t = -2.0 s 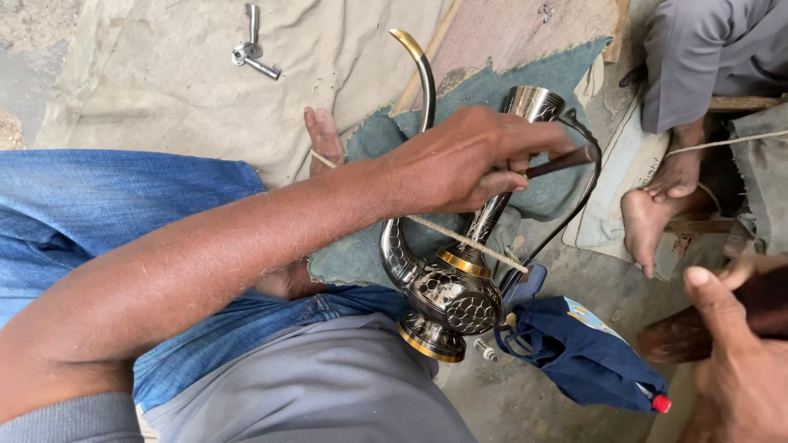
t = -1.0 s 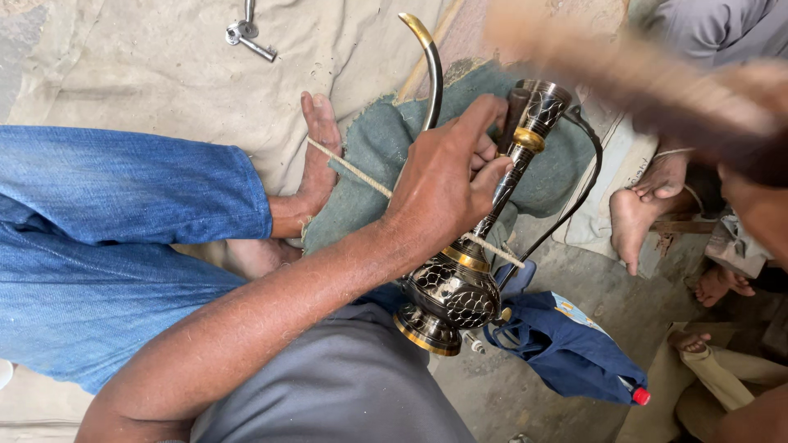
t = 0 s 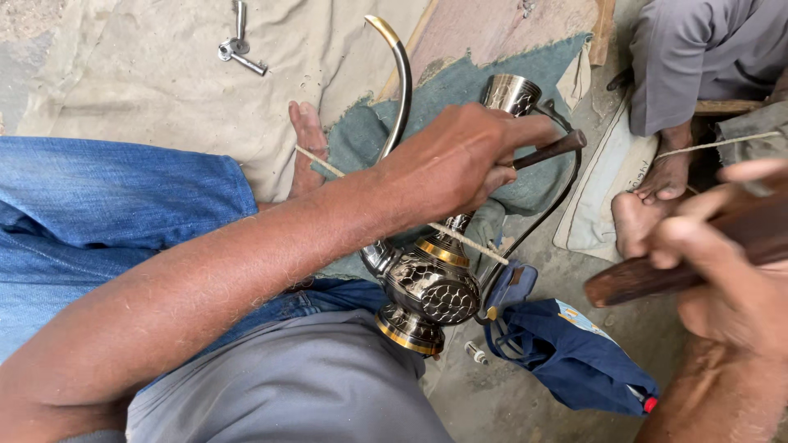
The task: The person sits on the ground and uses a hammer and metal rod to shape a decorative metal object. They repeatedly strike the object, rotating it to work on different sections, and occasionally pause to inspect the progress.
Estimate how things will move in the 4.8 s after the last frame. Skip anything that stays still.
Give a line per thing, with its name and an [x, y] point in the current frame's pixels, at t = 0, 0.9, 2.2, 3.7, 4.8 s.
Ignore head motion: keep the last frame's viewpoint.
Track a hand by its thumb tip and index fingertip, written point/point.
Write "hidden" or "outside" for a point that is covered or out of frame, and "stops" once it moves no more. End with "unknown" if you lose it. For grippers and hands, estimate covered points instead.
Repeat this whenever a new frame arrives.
metal chisel rod: [544, 153] [533, 175] [451, 127] [428, 63] [538, 189]
wooden stick mallet: [702, 252] [611, 240] [616, 320] [651, 26] [625, 254]
left hand: [517, 176]/[561, 126] [502, 164]/[547, 155] [444, 160]/[477, 102] [430, 114]/[437, 58] [503, 198]/[564, 163]
right hand: [678, 230]/[735, 187] [567, 295]/[584, 289] [565, 302]/[635, 273] [638, 150]/[674, 140] [581, 307]/[600, 294]

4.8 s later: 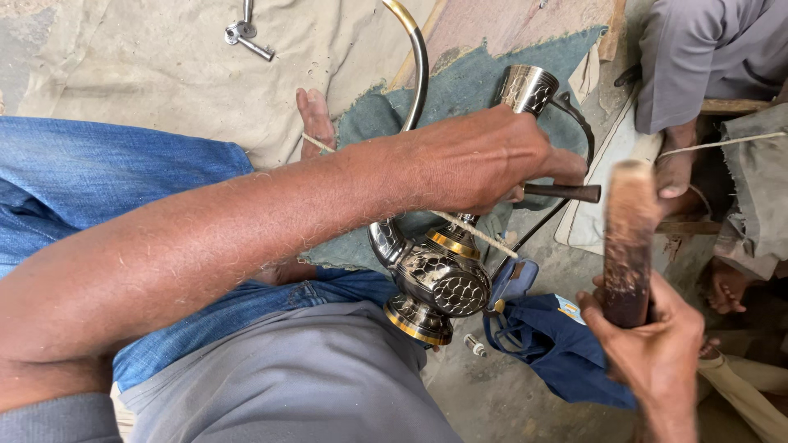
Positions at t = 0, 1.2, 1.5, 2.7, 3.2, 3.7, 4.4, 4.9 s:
metal chisel rod: [557, 191] [483, 158] [520, 184] [473, 112] [459, 101] [478, 58] [489, 45] [550, 64]
wooden stick mallet: [629, 252] [663, 291] [676, 257] [664, 72] [724, 30] [784, 41] outside outside
left hand: [522, 198]/[582, 168] [466, 179]/[507, 136] [496, 209]/[548, 164] [460, 150]/[478, 86] [455, 144]/[455, 102] [485, 100]/[474, 55] [501, 86]/[481, 40] [530, 100]/[561, 37]
right hand: [587, 300]/[605, 289] [565, 320]/[595, 303] [613, 319]/[668, 296] [668, 178]/[680, 174] [659, 131]/[674, 103] [755, 179]/[718, 133] [717, 67]/[720, 53] [714, 180]/[724, 140]

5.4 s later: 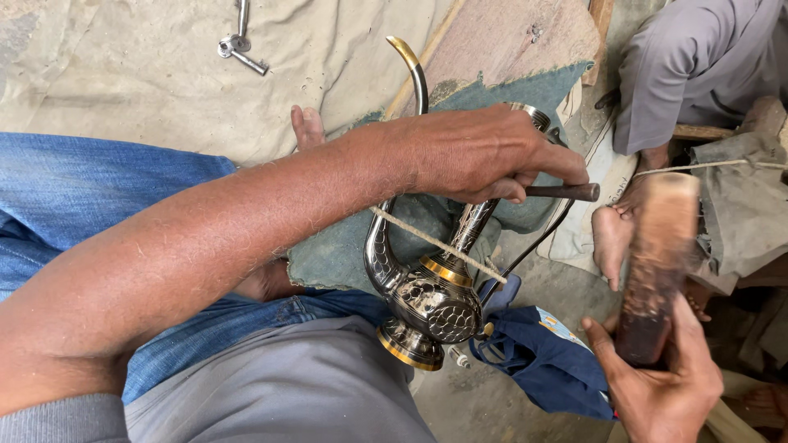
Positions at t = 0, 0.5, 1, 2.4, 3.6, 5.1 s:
metal chisel rod: [557, 192] [530, 179] [506, 151] [522, 192] [465, 236] [455, 192]
wooden stick mallet: [656, 268] [700, 245] [741, 286] [657, 309] [582, 360] [739, 128]
left hand: [518, 208]/[588, 181] [508, 198]/[546, 166] [488, 177]/[512, 131] [495, 213]/[540, 176] [456, 222]/[475, 226] [467, 225]/[449, 193]
right hand: [596, 323]/[653, 285] [619, 294]/[662, 269] [696, 273]/[707, 280] [586, 316]/[621, 304] [512, 338]/[537, 339] [671, 198]/[695, 173]

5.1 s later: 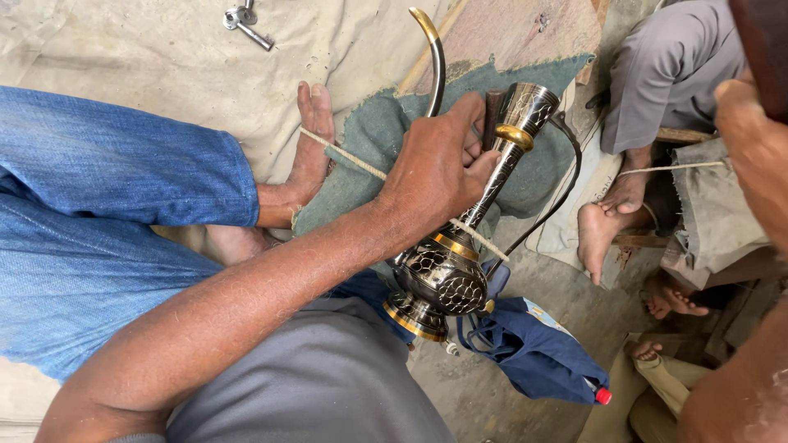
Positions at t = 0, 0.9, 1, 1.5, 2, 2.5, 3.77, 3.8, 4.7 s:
engraved black and gold metal ewer: [458, 242] [458, 242] [458, 242] [458, 242] [458, 242] [458, 242] [398, 226] [396, 225] [379, 210]
metal chisel rod: [491, 123] [487, 145] [484, 141] [485, 138] [488, 136] [490, 132] [366, 231] [365, 231] [340, 229]
wooden stick mallet: [763, 49] [716, 92] [737, 83] [740, 113] [744, 73] hidden [422, 355] [422, 355] hidden
left hand: [501, 156]/[485, 124] [488, 179]/[479, 148] [485, 176]/[476, 143] [485, 177]/[476, 145] [487, 170]/[483, 132] [490, 168]/[484, 124] [395, 235]/[384, 193] [397, 238]/[383, 194] [372, 236]/[356, 187]
right hand: [685, 140]/[709, 115] [675, 150]/[693, 126] [678, 133]/[684, 141] [673, 133]/[682, 123] [694, 162]/[702, 162] [706, 145]/[718, 121] [471, 330]/[474, 313] [476, 332]/[478, 313] [413, 297]/[403, 290]

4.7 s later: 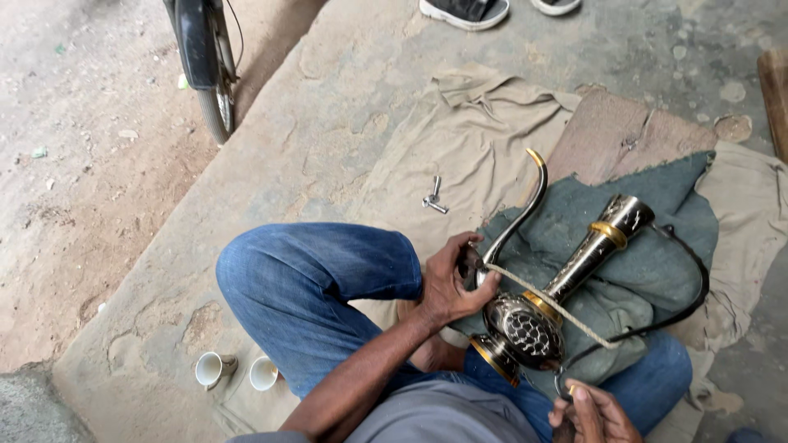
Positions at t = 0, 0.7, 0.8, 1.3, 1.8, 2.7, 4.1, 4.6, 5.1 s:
engraved black and gold metal ewer: [544, 304] [529, 295] [527, 298] stops
metal chisel rod: [468, 267] [461, 258] [472, 254] [528, 235] [587, 219] [684, 225] [670, 221] [670, 244] [677, 232]
wooden stick mallet: hidden hidden hidden hidden hidden outside [766, 291] outside outside
left hand: [494, 274]/[476, 236] [478, 248]/[478, 236] [474, 244]/[472, 235] [541, 247]/[551, 229] [586, 245]/[590, 237] [651, 220]/[694, 209] [642, 234]/[679, 213] [640, 226]/[686, 230] [642, 230]/[672, 228]
right hand: [578, 382]/[567, 375] [573, 359]/[600, 341] [542, 382]/[583, 361] [587, 344]/[613, 325] [679, 278]/[751, 279] [700, 361]/[739, 350] [714, 343]/[739, 339] [719, 349]/[714, 339] [704, 353]/[724, 333]

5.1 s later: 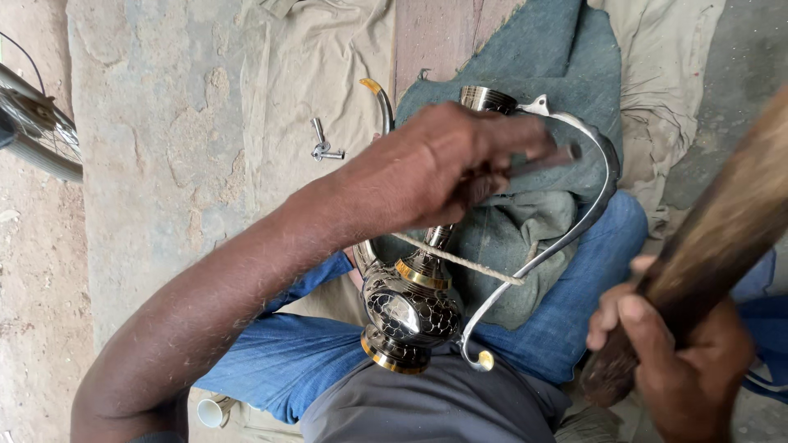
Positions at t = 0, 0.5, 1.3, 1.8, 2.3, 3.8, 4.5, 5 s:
metal chisel rod: [539, 162] [529, 164] [478, 148] [442, 165] [405, 168] [525, 182] [542, 209] [497, 159]
wooden stick mallet: [702, 252] [710, 176] [701, 97] [578, 141] [785, 142] [631, 187] [624, 252] [733, 295]
left hand: [498, 175]/[531, 161] [503, 180]/[566, 135] [471, 185]/[473, 135] [458, 191]/[436, 154] [436, 193]/[412, 164] [499, 208]/[526, 168] [503, 191]/[556, 184] [488, 185]/[497, 156]
right hand: [615, 302]/[633, 262] [621, 265]/[668, 220] [661, 189]/[665, 127] [664, 182]/[639, 117] [688, 217]/[713, 207] [643, 285]/[688, 267] [596, 327]/[622, 294] [640, 316]/[678, 283]

